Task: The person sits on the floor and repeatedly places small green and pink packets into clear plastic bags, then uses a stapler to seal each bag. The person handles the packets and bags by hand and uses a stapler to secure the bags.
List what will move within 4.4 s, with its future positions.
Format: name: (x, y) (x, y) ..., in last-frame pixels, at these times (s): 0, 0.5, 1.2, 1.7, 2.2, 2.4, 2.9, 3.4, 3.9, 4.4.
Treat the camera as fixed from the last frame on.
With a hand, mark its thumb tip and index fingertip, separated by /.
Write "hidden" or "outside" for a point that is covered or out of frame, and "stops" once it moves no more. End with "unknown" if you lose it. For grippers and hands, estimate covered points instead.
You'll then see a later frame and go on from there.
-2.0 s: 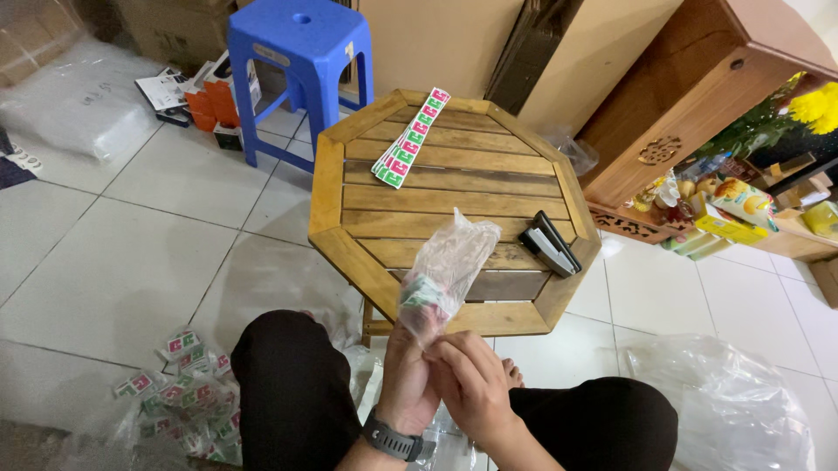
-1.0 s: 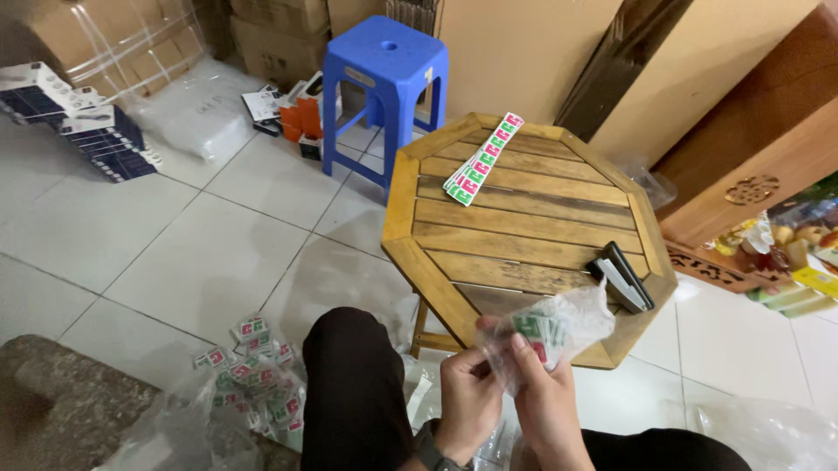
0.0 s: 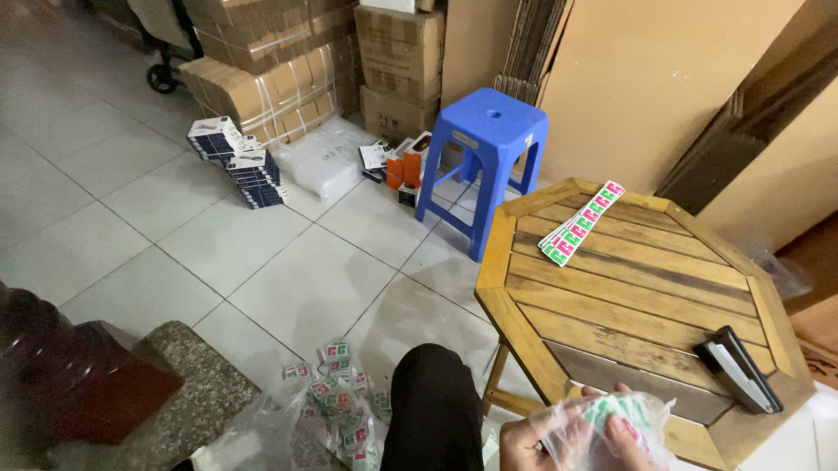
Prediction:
small clear bag of green and pink packets: (609, 425) (613, 428) (619, 432) (631, 459) (622, 402) (635, 419) (660, 426) (668, 426) (658, 415) (639, 405)
left hand: (590, 429)/(586, 410) (551, 407)/(551, 405) (655, 431)/(684, 411) (673, 412)/(712, 390) (645, 307)/(647, 280) (633, 373)/(628, 371) (601, 370)/(605, 381) (645, 406)/(649, 396) (666, 382)/(678, 364) (651, 378)/(652, 368)

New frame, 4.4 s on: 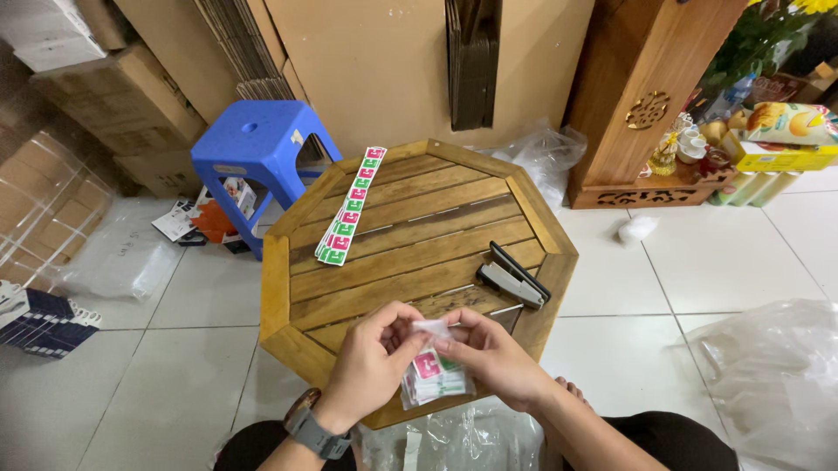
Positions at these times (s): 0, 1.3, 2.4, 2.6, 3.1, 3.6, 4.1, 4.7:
small clear bag of green and pink packets: (433, 366) (413, 352) (399, 393) (391, 399) outside hidden hidden hidden
black and silver stapler: (513, 276) (498, 274) (454, 371) (451, 374) (495, 285) hidden hidden hidden
left hand: (427, 338)/(425, 327) (413, 334)/(409, 317) (429, 396)/(419, 384) (420, 407)/(414, 377) (197, 465)/(171, 436) outside/(312, 464) outside/(273, 460) outside
right hand: (442, 339)/(435, 335) (472, 308)/(493, 258) (452, 386)/(434, 369) (450, 396)/(432, 369) (495, 304)/(502, 268) (469, 381)/(483, 371) (481, 385)/(493, 375) (490, 368)/(497, 353)

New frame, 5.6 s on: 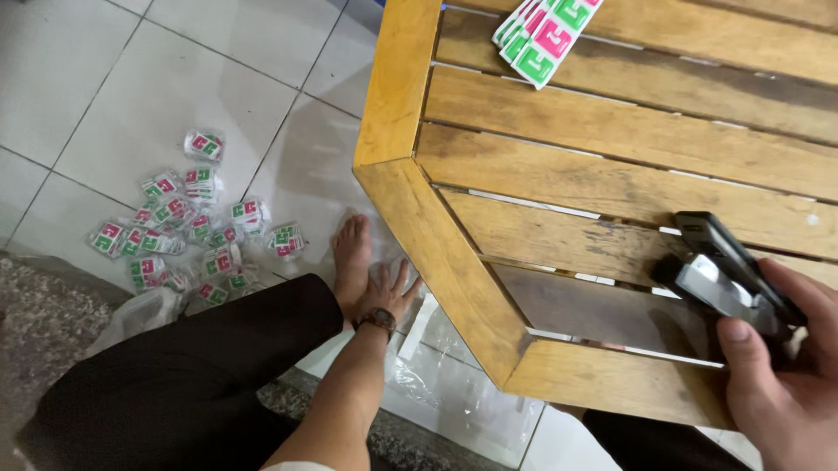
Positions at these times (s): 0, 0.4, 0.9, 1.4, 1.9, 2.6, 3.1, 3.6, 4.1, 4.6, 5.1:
crumpled empty clear plastic bag: (409, 285) (404, 293) (514, 400) (505, 410) (554, 394) (515, 379) (569, 428) (523, 454) outside (505, 439) (502, 461)
left hand: (412, 299)/(423, 269) (413, 302)/(415, 295) (517, 431)/(539, 394) (410, 289)/(416, 271) (515, 373)/(506, 369) (468, 399)/(456, 399) (406, 386)/(396, 385) (488, 432)/(485, 426) (503, 466)/(494, 461) outside outside
right hand: (722, 311)/(768, 270) (738, 396)/(814, 364) (532, 369)/(503, 371) (510, 392)/(506, 391) (519, 376)/(524, 386) (520, 321)/(530, 313) (560, 389)/(570, 384) (508, 430)/(522, 442) (548, 454)/(528, 428) (509, 417)/(509, 415) (500, 446)/(508, 434)

